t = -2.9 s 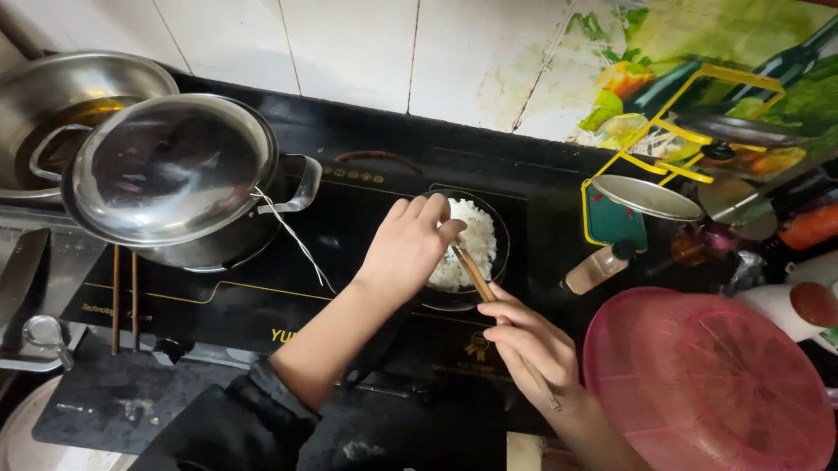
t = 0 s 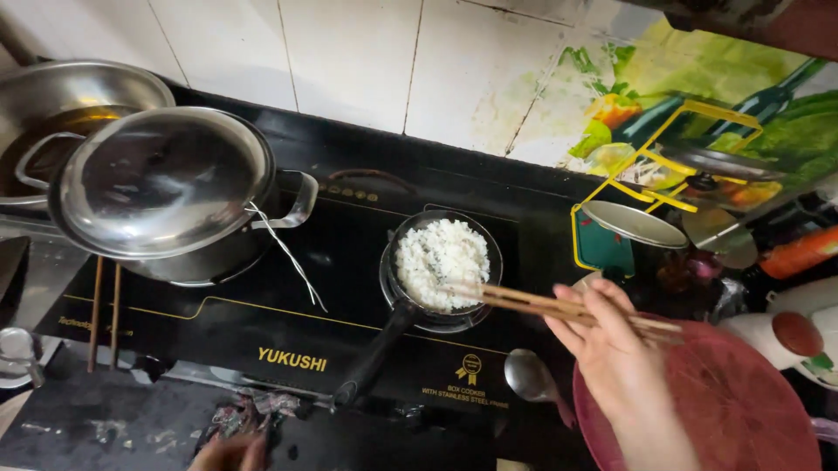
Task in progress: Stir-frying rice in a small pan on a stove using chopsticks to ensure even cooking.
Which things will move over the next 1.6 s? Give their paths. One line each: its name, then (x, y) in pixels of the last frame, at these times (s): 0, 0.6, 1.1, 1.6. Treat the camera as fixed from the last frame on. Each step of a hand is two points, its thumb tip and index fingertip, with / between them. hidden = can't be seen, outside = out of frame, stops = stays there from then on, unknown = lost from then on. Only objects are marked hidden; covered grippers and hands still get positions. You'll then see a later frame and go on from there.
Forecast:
pair of wooden chopsticks: (563, 309) (483, 312) (458, 316) (451, 322)
left hand: (261, 439)/(263, 443) (354, 364)/(372, 357) (352, 362)/(369, 355) (336, 387)/(346, 372)
right hand: (589, 298)/(597, 289) (475, 308)/(465, 298) (443, 362)/(431, 341) (441, 359)/(436, 351)

